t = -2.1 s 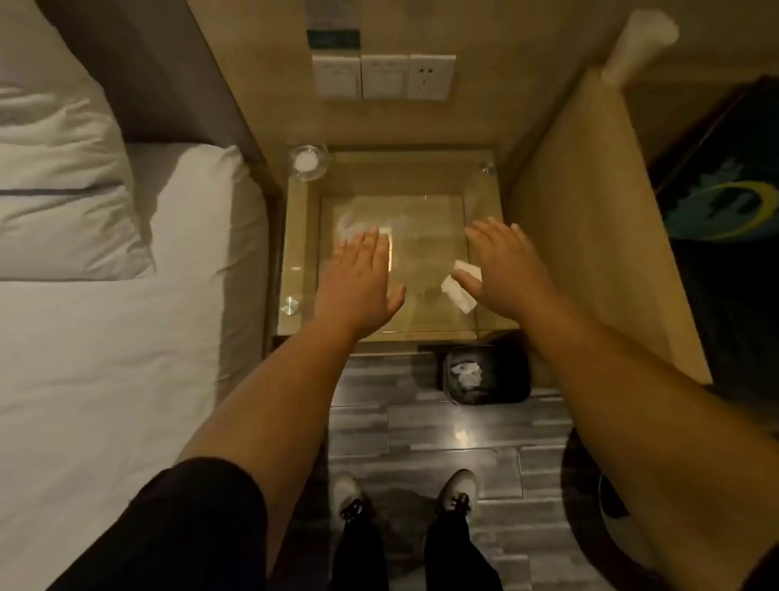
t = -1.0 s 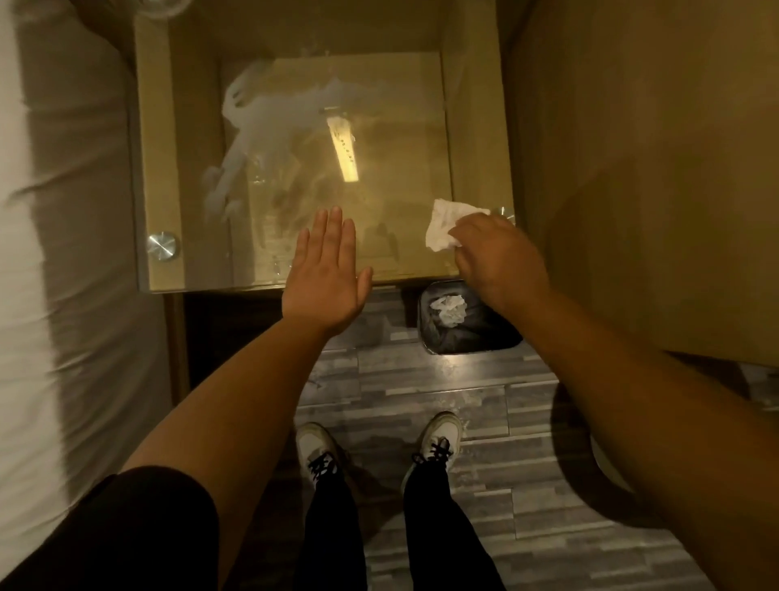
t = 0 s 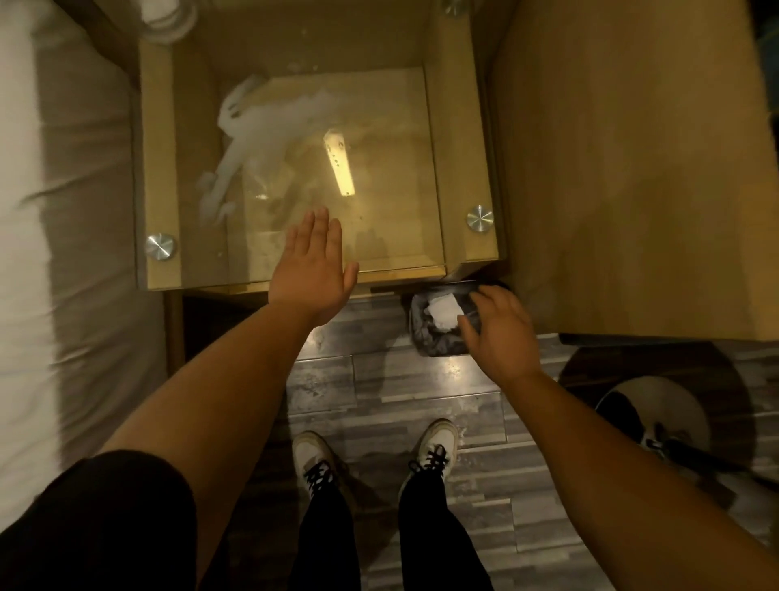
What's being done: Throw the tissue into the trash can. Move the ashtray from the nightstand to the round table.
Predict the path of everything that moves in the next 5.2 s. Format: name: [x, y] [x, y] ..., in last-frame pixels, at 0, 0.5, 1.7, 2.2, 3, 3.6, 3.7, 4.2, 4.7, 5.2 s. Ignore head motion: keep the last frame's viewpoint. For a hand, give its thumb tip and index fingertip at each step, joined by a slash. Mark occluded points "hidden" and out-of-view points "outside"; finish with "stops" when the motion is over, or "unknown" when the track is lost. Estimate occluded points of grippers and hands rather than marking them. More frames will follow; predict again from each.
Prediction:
round glass ashtray: [163, 15] [163, 15] [163, 15] [163, 8] [164, 25] [283, 148] [327, 185] [710, 468] outside outside
left hand: [355, 259]/[331, 217] [268, 242]/[224, 172] [120, 65]/[58, 9] [156, 51]/outside [162, 54]/outside [258, 194]/[234, 97] [297, 234]/[283, 124] [664, 521]/[724, 423] outside outside
right hand: [463, 319]/[475, 297] [352, 217]/[381, 137] [171, 51]/outside [178, 40]/outside [177, 57]/outside [278, 202]/[326, 129] [314, 241]/[378, 168] [671, 528]/[774, 493] outside outside

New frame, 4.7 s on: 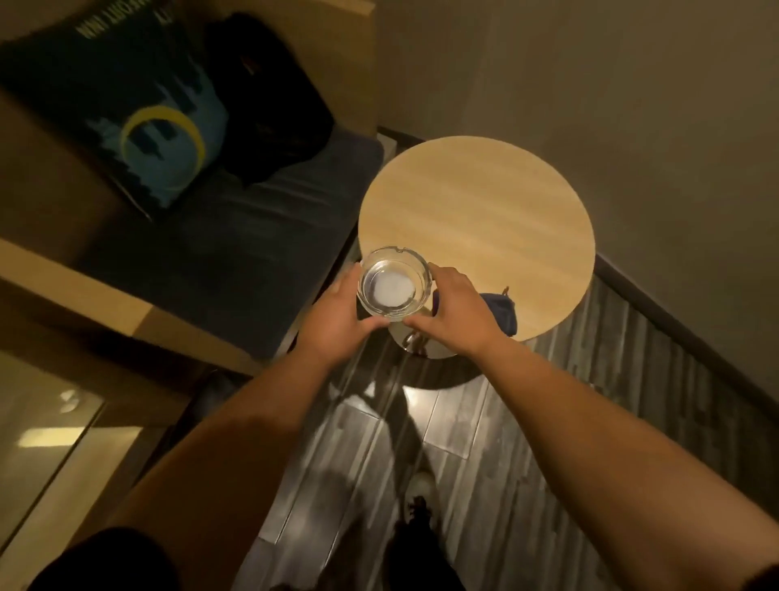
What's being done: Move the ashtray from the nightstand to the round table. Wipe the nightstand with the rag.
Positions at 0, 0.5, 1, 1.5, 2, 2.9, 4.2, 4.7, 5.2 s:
round glass ashtray: [393, 283] [470, 238] [481, 236] [480, 238] [480, 237] [478, 239] [478, 239] [478, 239] hidden
dark blue folded rag: [494, 313] [494, 313] [494, 313] [494, 313] [494, 313] [494, 313] [472, 336] [365, 427] outside
left hand: [392, 316]/[372, 261] [462, 264]/[449, 220] [473, 260]/[460, 218] [471, 261]/[455, 217] [469, 260]/[454, 213] [448, 285]/[434, 247] [461, 348]/[456, 329] [356, 447]/[359, 433] outside
right hand: [404, 314]/[417, 266] [473, 269]/[491, 232] [480, 264]/[496, 236] [479, 264]/[498, 237] [479, 265]/[503, 233] [491, 292]/[507, 258] [495, 359]/[482, 340] [374, 418]/[369, 411] outside

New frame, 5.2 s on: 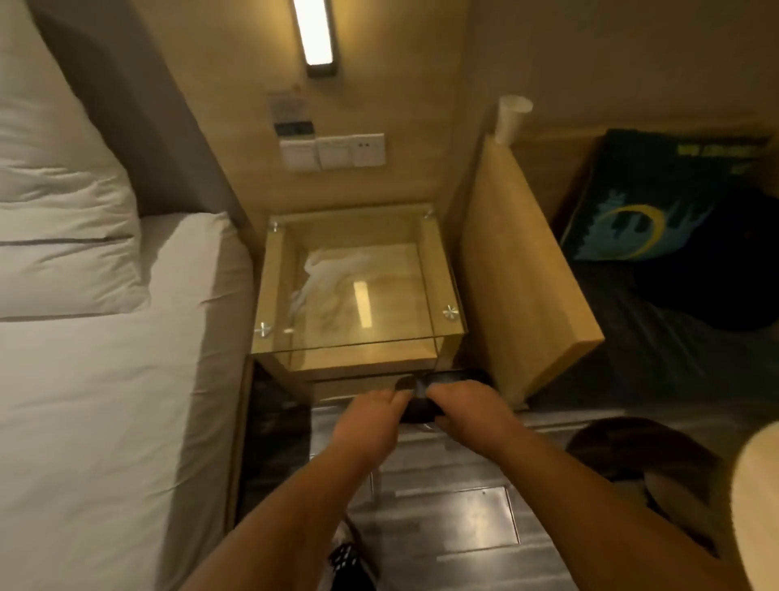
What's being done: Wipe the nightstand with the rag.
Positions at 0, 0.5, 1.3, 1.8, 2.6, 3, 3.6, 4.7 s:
dark blue folded rag: [419, 402] [325, 324] [288, 254] [275, 198] [285, 208] [280, 223] [275, 302] [278, 293]
left hand: [398, 421]/[412, 387] [311, 327]/[317, 321] [278, 258]/[280, 245] [264, 206]/[262, 184] [286, 206]/[279, 205] [285, 232]/[285, 216] [281, 317]/[280, 303] [260, 283]/[269, 283]
right hand: [431, 414]/[429, 402] [335, 319]/[330, 315] [396, 263]/[414, 249] [399, 266]/[419, 257] [402, 265]/[416, 251] [403, 267]/[415, 252] [400, 264]/[416, 252] [370, 287]/[386, 274]

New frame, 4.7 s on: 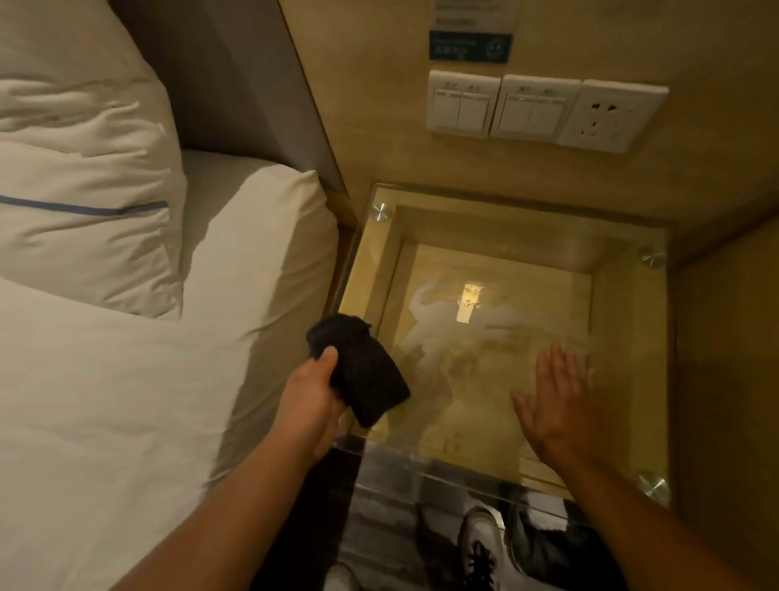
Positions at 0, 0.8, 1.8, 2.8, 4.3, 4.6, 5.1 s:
dark blue folded rag: [359, 369] [422, 226] [403, 441] [492, 221] [480, 498] [504, 299] [564, 235]
left hand: [333, 349]/[349, 345] [441, 242]/[449, 213] [429, 457]/[432, 422] [501, 244]/[513, 213] [467, 465]/[481, 473] [501, 283]/[500, 283] [572, 257]/[587, 229]
right hand: [515, 386]/[543, 354] [517, 383]/[542, 362] [517, 388]/[545, 349] [515, 390]/[542, 353] [560, 405]/[586, 373] stops

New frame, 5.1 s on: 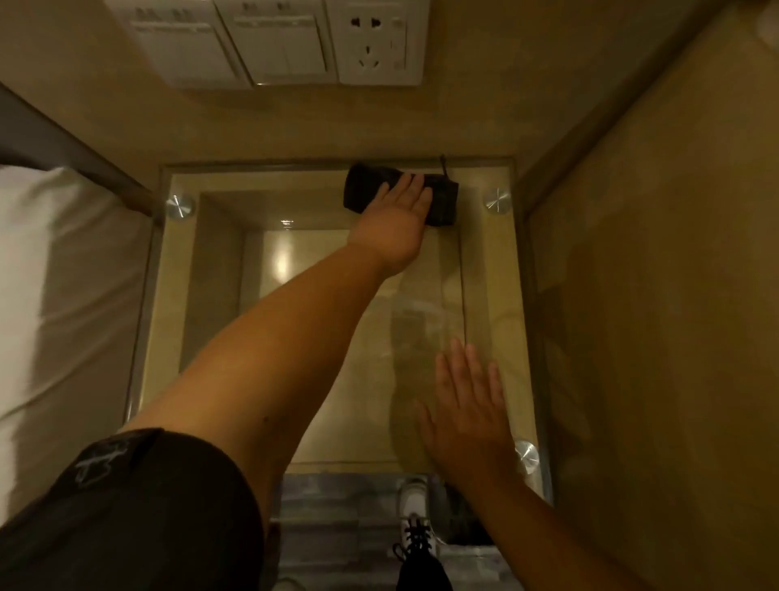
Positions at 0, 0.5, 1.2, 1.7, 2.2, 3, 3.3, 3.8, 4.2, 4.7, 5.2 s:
dark blue folded rag: [400, 195] [382, 332] [391, 466] [420, 392] [468, 179] [464, 374] [457, 417] [463, 436] [464, 463] [439, 535] [373, 541]
left hand: [413, 221]/[424, 183] [400, 363]/[410, 316] [410, 532]/[416, 468] [407, 406]/[413, 392] [478, 202]/[491, 164] [475, 411]/[485, 364] [476, 468]/[478, 425] [465, 473]/[483, 420] [455, 519]/[454, 441] [400, 578]/[418, 539] [318, 468]/[326, 429]
right hand: [421, 394]/[445, 355] [448, 387]/[461, 344] [468, 401]/[473, 363] [511, 313]/[529, 277] [512, 318]/[529, 278] [555, 333]/[555, 306] [510, 403]/[508, 365] [495, 474]/[498, 422] [462, 530]/[488, 460] [462, 576]/[464, 552] [388, 527]/[382, 511]

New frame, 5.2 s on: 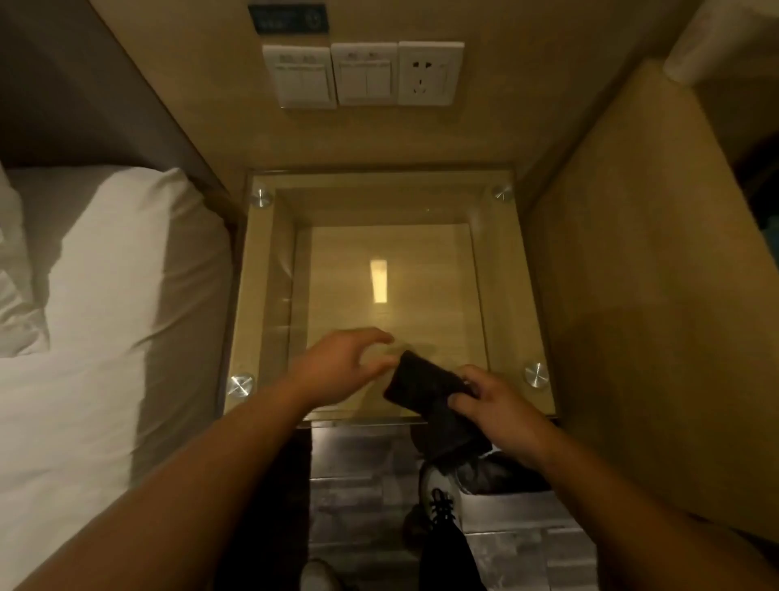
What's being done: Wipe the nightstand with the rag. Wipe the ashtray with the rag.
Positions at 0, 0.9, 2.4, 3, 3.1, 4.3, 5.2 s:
dark blue folded rag: [436, 409] [488, 204] [320, 429] [325, 477] [335, 472] outside outside
left hand: [393, 358]/[393, 339] [284, 320]/[258, 298] [288, 319]/[262, 291] [280, 361]/[284, 351] [295, 402]/[297, 362] outside outside
right hand: [447, 396]/[440, 390] [481, 222]/[484, 198] [307, 461]/[297, 431] [317, 448]/[310, 456] [326, 451]/[325, 456] outside outside

